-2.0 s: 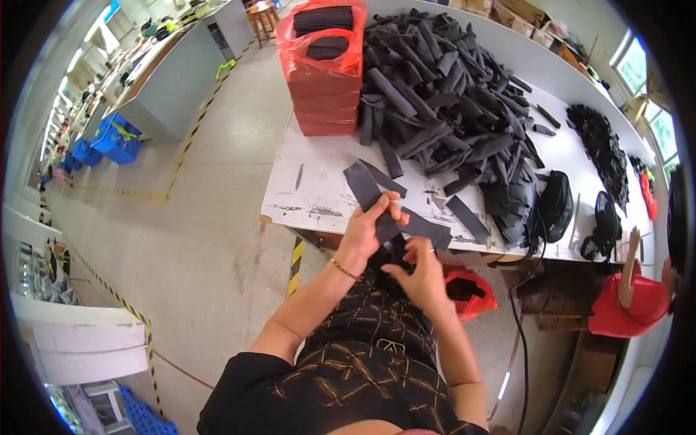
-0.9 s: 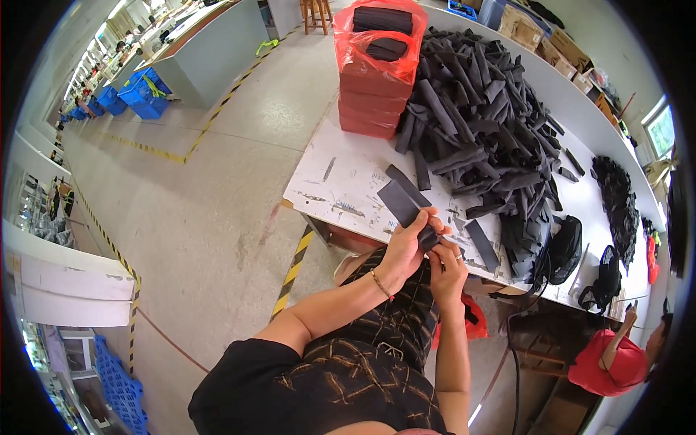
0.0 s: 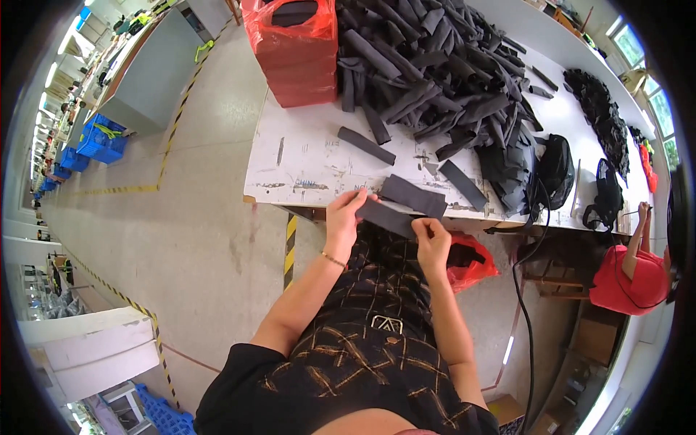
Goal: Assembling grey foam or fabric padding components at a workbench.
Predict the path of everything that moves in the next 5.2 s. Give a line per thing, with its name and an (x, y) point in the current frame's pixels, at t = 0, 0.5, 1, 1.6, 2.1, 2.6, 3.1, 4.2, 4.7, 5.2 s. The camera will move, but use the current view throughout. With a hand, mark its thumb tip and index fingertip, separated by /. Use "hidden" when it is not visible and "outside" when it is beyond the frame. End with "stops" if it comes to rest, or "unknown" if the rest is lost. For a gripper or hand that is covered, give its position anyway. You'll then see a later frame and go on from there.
grey fabric sleeve: (387, 217) (434, 173) (411, 193) (397, 188) (413, 188) (423, 192) (416, 195) (410, 196) stops
grey fabric sleeve: (367, 146) (373, 148) (347, 148) (348, 185) (375, 186) (389, 180) (381, 182) (361, 169) (355, 166) (369, 154)
flat dark padding strip: (463, 185) (463, 185) (463, 185) (463, 185) (463, 185) (463, 185) (463, 185) (467, 183) (452, 180) (428, 199)
left hand: (360, 189)/(366, 189) (370, 144)/(373, 137) (342, 140)/(332, 134) (353, 165)/(356, 175) (397, 178)/(391, 179) (403, 175)/(401, 182) (399, 175)/(396, 182) (365, 168)/(369, 163) (358, 166)/(361, 157) (373, 148)/(378, 148)
right hand: (415, 222)/(417, 224) (460, 196)/(461, 195) (441, 212)/(445, 199) (393, 188)/(401, 173) (410, 170)/(410, 166) (422, 173)/(418, 176) (413, 175)/(412, 176) (471, 189)/(469, 174) (436, 194)/(451, 192) (429, 213)/(433, 192)

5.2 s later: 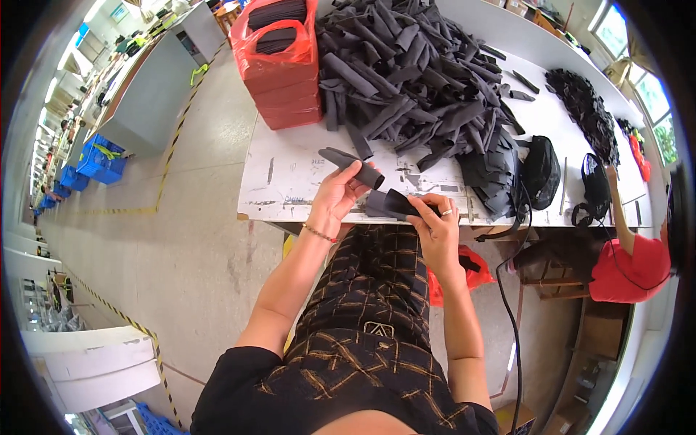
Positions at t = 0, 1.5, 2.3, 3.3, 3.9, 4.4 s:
grey fabric sleeve: (352, 167) (365, 175) (374, 176) (376, 176) (369, 179) (374, 190)
flat dark padding strip: (407, 206) (393, 211) (405, 207) hidden hidden hidden
left hand: (357, 162)/(362, 162) (376, 170)/(388, 172) (387, 166)/(401, 167) (383, 168)/(401, 168) (372, 164)/(393, 162) (341, 163)/(353, 160)
right hand: (411, 219)/(413, 199) (400, 224)/(406, 212) (408, 221)/(415, 210) (405, 213)/(407, 208) (410, 199)/(412, 204) (405, 195)/(410, 199)

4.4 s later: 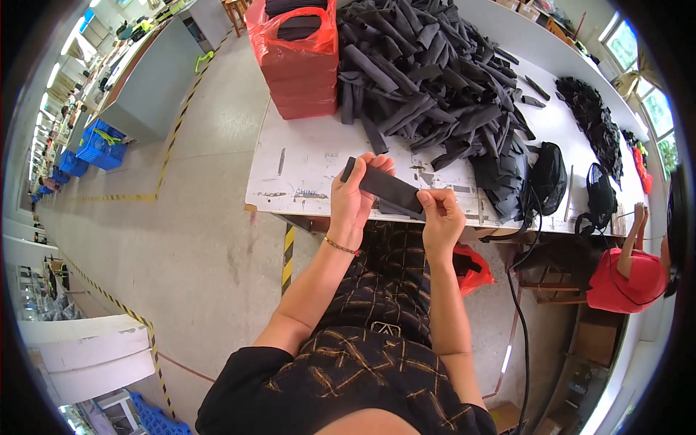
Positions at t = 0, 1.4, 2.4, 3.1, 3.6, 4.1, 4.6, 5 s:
grey fabric sleeve: (385, 187) (372, 178) (396, 184) (406, 204) stops
grey fabric sleeve: (374, 134) (374, 134) (374, 134) (374, 134) (369, 142) (356, 165) (407, 178) (424, 183)
flat dark padding strip: hidden hidden hidden hidden hidden (494, 171) (483, 208) (427, 193)
left hand: (359, 159)/(370, 156) (338, 148)/(351, 143) (390, 184)/(389, 170) (366, 157)/(354, 155) (356, 130)/(350, 135) (334, 160)/(345, 168) (389, 173)/(398, 172) (412, 185)/(416, 182)
right hand: (421, 194)/(425, 198) (411, 193)/(414, 190) (432, 212)/(434, 201) (442, 207)/(449, 203) (491, 163)/(503, 159) (489, 186)/(492, 182) (475, 211)/(483, 200) (416, 219)/(426, 205)

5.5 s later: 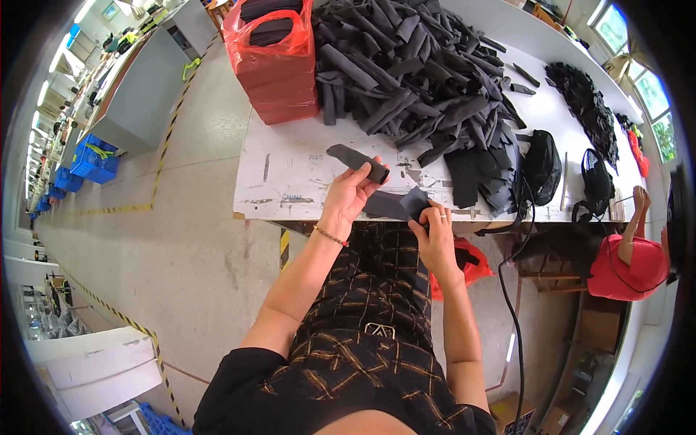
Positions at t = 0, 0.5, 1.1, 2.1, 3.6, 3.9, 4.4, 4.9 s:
grey fabric sleeve: (358, 163) (365, 166) (365, 166) (349, 169) (355, 173) (371, 188) (380, 196) (386, 178)
left hand: (365, 164)/(370, 160) (371, 167)/(381, 163) (382, 173)/(385, 157) (377, 166)/(395, 165) (366, 165)/(388, 156) (344, 161)/(351, 157) (351, 166)/(359, 161) (373, 177)/(377, 179)
right hand: (413, 224)/(425, 213) (416, 207)/(416, 187) (420, 202)/(417, 180) (401, 213)/(405, 206) (415, 187)/(411, 195) (410, 195)/(414, 197) (419, 204)/(420, 208) (417, 226)/(421, 214)

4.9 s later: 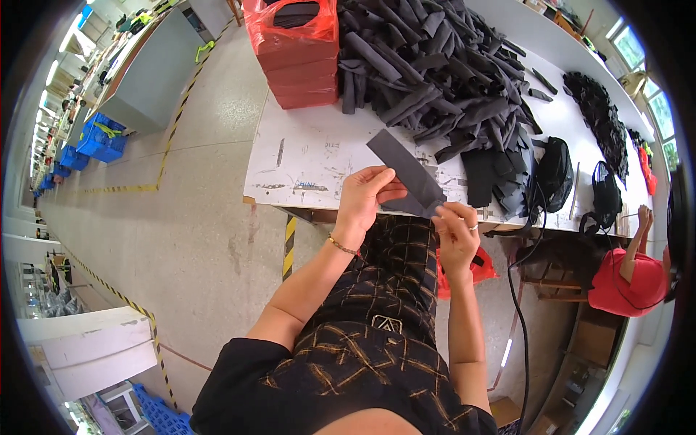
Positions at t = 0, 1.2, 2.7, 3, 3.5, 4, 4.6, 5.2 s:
grey fabric sleeve: (406, 171) (418, 201) (418, 198) (417, 195) (427, 183) stops
grey fabric sleeve: (410, 103) (410, 103) (410, 103) (410, 103) (413, 96) (382, 137) (378, 151) (388, 156)
flat dark padding strip: hidden hidden hidden hidden (477, 164) (479, 171) (419, 190) (439, 188)
left hand: (391, 169)/(394, 172) (401, 186)/(403, 192) (407, 213)/(414, 183) (406, 204)/(415, 189) (398, 107)/(394, 101) (382, 138)/(387, 139) (381, 147)/(388, 147) (403, 163)/(399, 152)
right hand: (432, 222)/(438, 210) (455, 197)/(453, 185) (433, 196)/(438, 178) (421, 202)/(424, 181) (466, 177)/(481, 173) (485, 186)/(485, 179) (425, 207)/(434, 183) (428, 192)/(431, 175)

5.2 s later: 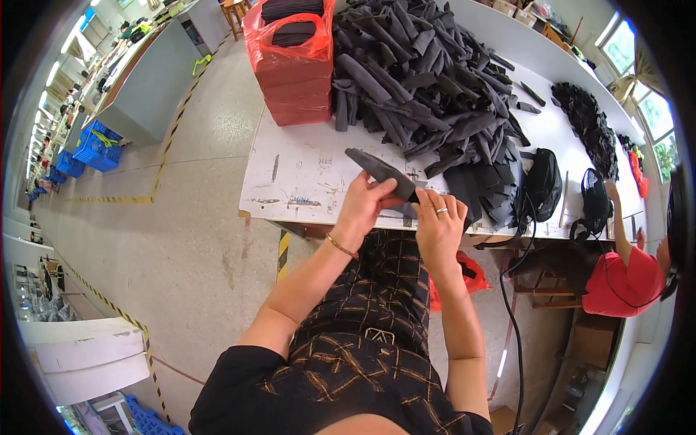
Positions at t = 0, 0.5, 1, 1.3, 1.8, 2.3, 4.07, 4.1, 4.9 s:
grey fabric sleeve: (380, 172) (371, 174) (360, 175) (360, 176) (361, 184) (359, 186) (380, 205) (380, 205) (400, 203)
flat dark padding strip: (428, 202) (405, 216) (406, 210) (408, 210) hidden hidden hidden hidden hidden
left hand: (394, 179)/(390, 169) (399, 180)/(412, 183) (383, 173)/(396, 171) (378, 167)/(389, 166) (368, 169)/(384, 168) (366, 174)/(382, 174) (358, 184)/(360, 175) (359, 186)/(361, 174) (380, 177)/(372, 169)
right hand: (418, 206)/(421, 190) (399, 221)/(407, 206) (403, 219)/(407, 215) (406, 221)/(412, 218) (399, 221)/(403, 220) (396, 218)/(403, 215) (404, 231)/(403, 223) (404, 233)/(403, 224) (424, 208)/(439, 203)

